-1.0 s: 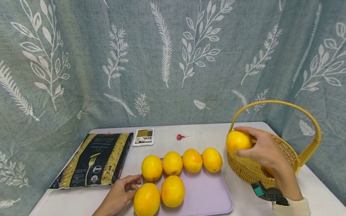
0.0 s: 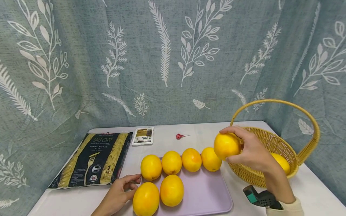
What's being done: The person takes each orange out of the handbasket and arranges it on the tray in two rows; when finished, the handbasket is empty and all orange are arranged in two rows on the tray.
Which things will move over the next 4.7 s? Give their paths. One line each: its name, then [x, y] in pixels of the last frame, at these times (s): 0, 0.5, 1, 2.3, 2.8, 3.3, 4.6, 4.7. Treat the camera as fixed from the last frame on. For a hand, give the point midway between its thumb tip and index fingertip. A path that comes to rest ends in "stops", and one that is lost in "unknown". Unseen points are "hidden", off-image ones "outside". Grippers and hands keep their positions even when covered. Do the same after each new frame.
orange: [227, 146] [214, 157] [200, 166] [199, 186] [196, 189] [195, 187] stops
right hand: [215, 144] [202, 156] [189, 165] [188, 184] [185, 188] [186, 181] [247, 156] [251, 158]

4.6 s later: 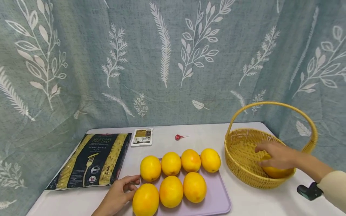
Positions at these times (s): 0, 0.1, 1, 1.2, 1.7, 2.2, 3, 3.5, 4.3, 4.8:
orange: [276, 167] [276, 167] [273, 166] [274, 166] [272, 165] [269, 159] [256, 154] [244, 160] [225, 179] [219, 186]
right hand: [246, 157] [250, 159] [256, 162] [256, 162] [255, 160] [252, 156] [240, 152] [228, 157] [210, 173] [204, 179]

